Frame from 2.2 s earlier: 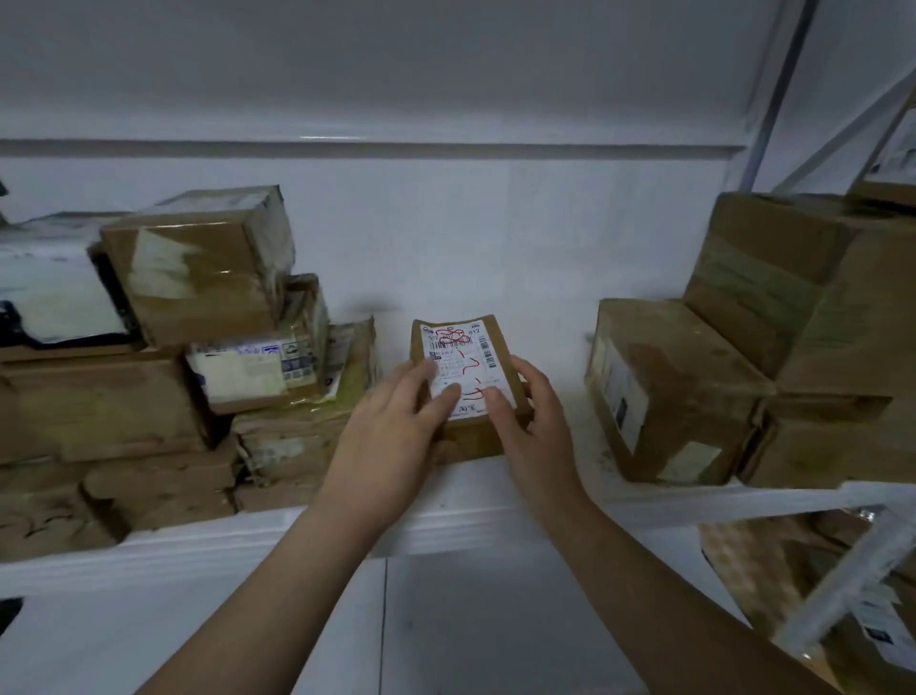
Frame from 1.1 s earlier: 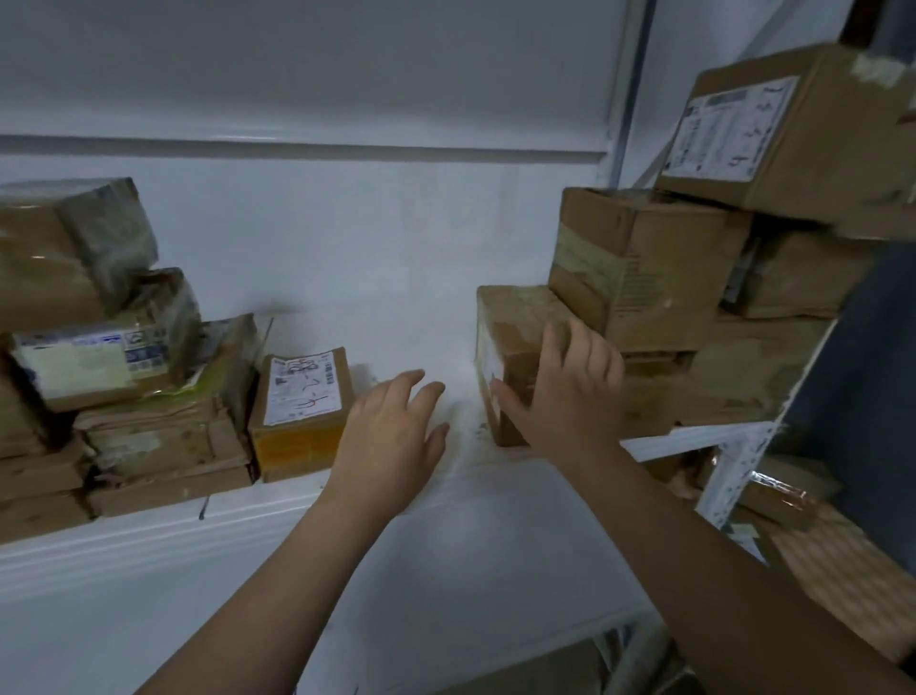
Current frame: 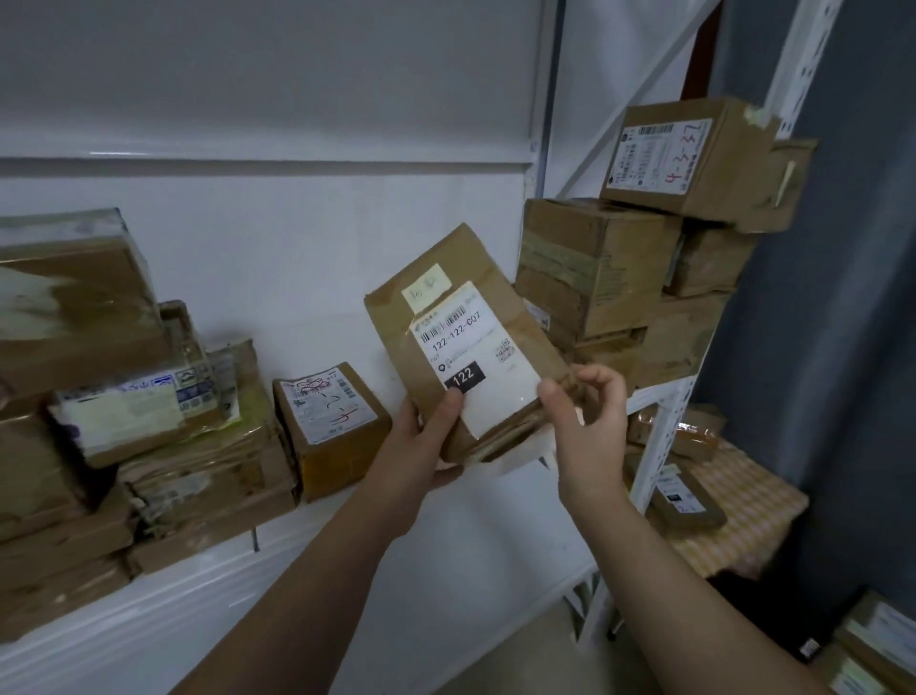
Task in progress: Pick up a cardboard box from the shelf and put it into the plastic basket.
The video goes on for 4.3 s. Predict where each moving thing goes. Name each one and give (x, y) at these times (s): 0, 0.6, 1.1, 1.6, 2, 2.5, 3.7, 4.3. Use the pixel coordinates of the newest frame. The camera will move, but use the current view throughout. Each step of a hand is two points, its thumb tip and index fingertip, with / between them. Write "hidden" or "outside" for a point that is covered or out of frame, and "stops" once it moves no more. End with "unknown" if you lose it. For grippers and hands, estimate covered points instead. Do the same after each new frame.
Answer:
cardboard box labeled 122: (465, 344) (475, 349) (556, 413) (881, 644) outside outside outside outside
left hand: (461, 392)/(442, 372) (432, 415)/(418, 357) (516, 491)/(470, 424) outside/(757, 604) outside outside outside outside
right hand: (532, 388)/(567, 374) (518, 409)/(527, 366) (567, 495)/(583, 458) outside outside outside outside outside

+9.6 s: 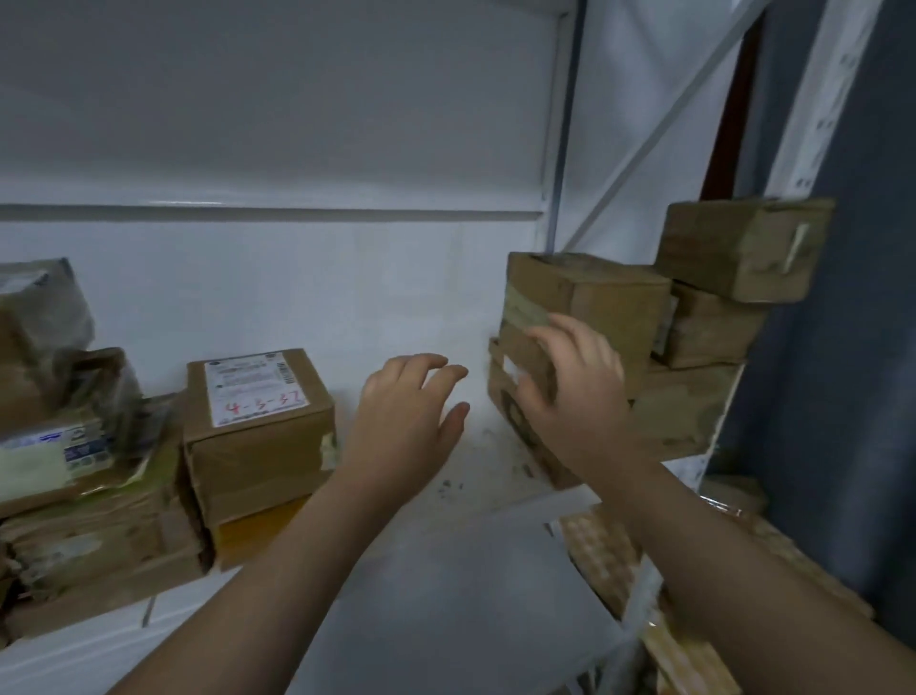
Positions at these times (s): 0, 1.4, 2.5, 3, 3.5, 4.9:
cardboard box labeled 150, marked 2-2: (587, 315) (550, 276) (490, 275) (479, 281) (439, 255) (594, 396)
left hand: (460, 406)/(456, 375) (568, 282)/(482, 255) (455, 336)/(474, 319) (417, 335)/(374, 299) (352, 316)/(346, 289) (500, 488)/(493, 409)
right hand: (525, 373)/(526, 336) (580, 340)/(572, 272) (493, 337)/(555, 298) (513, 323)/(534, 300) (512, 338)/(523, 303) (593, 511)/(655, 413)

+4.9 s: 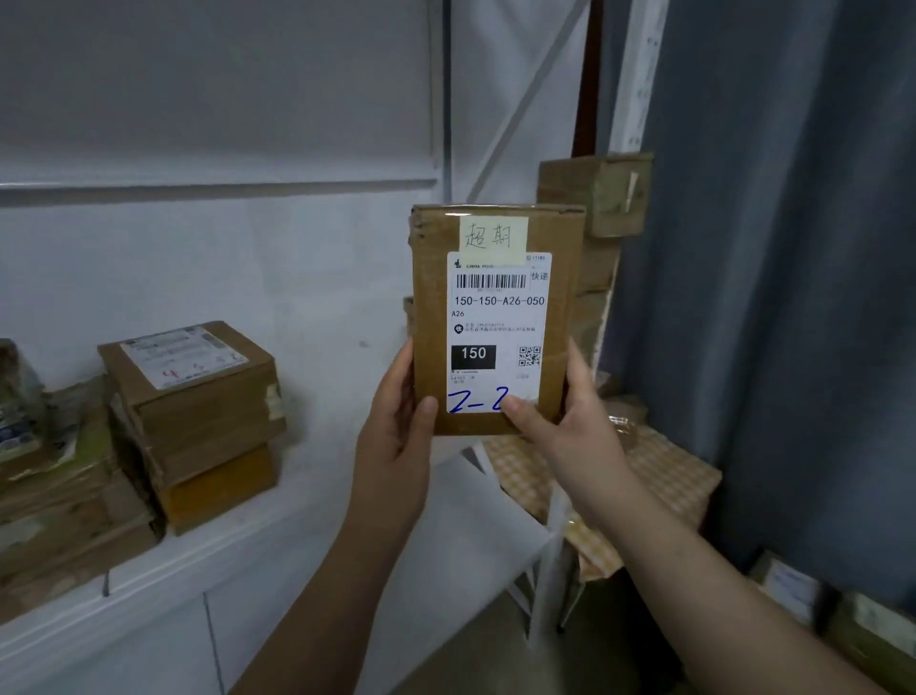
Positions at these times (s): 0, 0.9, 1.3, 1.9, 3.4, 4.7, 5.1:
cardboard box labeled 150, marked 2-2: (495, 318) outside outside outside hidden hidden hidden
flat cardboard phone-case box: (504, 326) (504, 326) (504, 326) (504, 326) (504, 326) (444, 293) (386, 271)
left hand: (432, 395)/(418, 335) outside outside outside (686, 558)/(678, 517) (432, 323)/(424, 302) (326, 290)/(306, 288)
right hand: (504, 401)/(539, 321) outside outside outside (795, 532)/(773, 517) (478, 333)/(487, 275) (432, 332)/(440, 268)

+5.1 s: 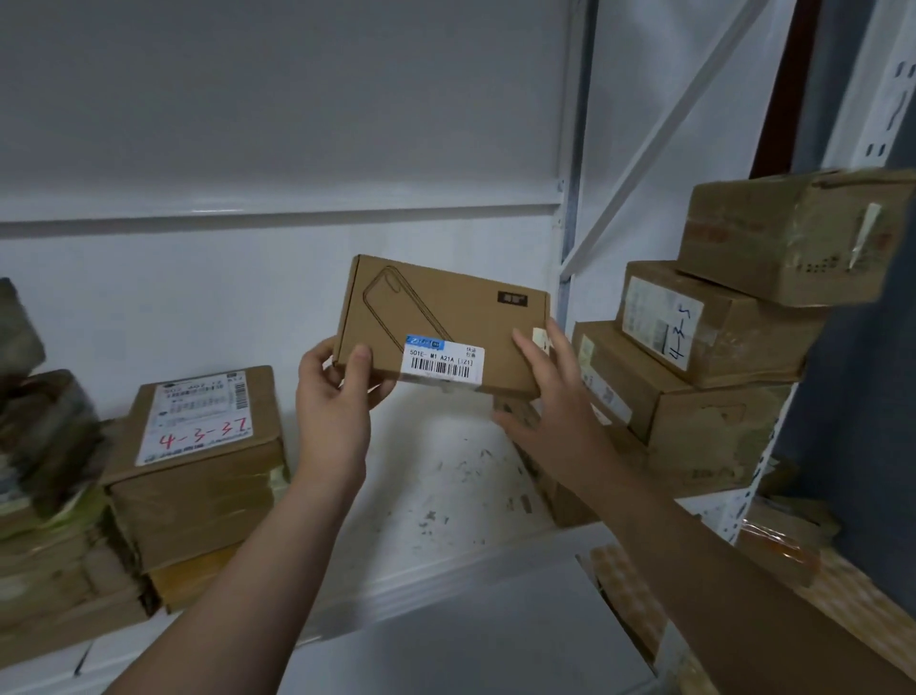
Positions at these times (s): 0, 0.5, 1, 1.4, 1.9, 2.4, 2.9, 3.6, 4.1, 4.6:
flat cardboard phone-case box: (444, 325) (474, 357) (458, 349) (400, 359) (267, 332) (165, 395) stops
long cardboard box with red writing: (558, 480) (558, 480) (558, 480) (558, 480) (558, 480) (558, 480) (558, 480) (567, 435) (554, 432) (495, 413)
left hand: (358, 348)/(343, 341) (392, 350)/(364, 321) (383, 352)/(355, 320) (384, 356)/(319, 314) (245, 380)/(228, 345) (170, 460)/(154, 424) (250, 436)/(233, 395) (577, 435)/(539, 419) (533, 481)/(528, 458) (520, 478)/(473, 438)
right hand: (493, 410)/(512, 327) (559, 357)/(572, 326) (538, 383)/(554, 333) (444, 408)/(450, 344) (305, 418)/(311, 356) (216, 426)/(216, 395) (296, 420)/(294, 395) (615, 484)/(614, 443) (594, 463)/(595, 429) (551, 541)/(564, 442)

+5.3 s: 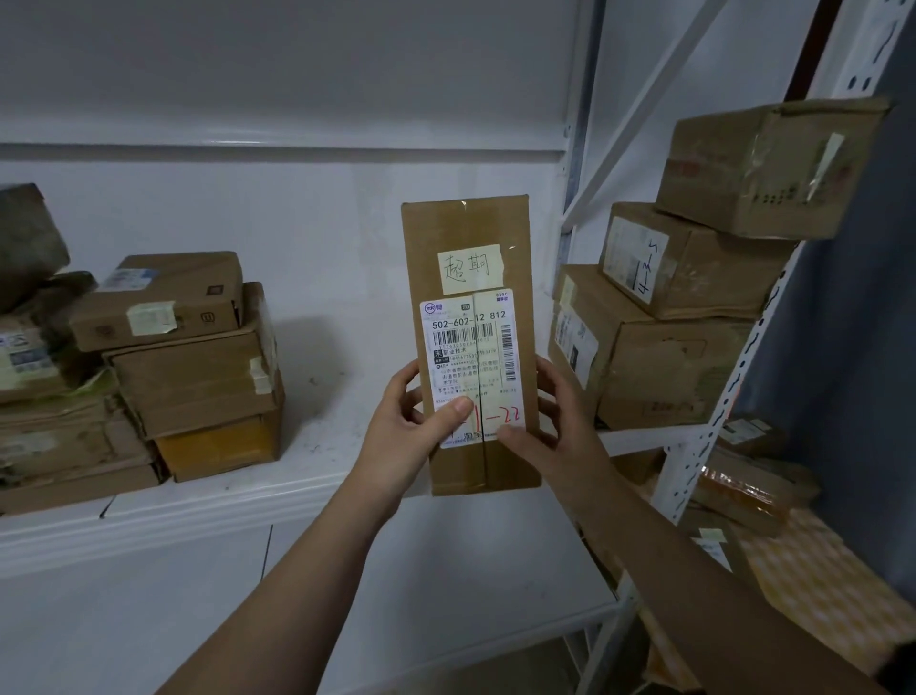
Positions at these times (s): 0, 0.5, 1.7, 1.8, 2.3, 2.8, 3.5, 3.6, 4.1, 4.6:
long cardboard box with red writing: (472, 344) (512, 437) hidden hidden hidden hidden hidden hidden hidden hidden
left hand: (470, 397)/(433, 354) (459, 510)/(454, 441) unknown
right hand: (494, 428)/(523, 357) (480, 539)/(538, 465) unknown

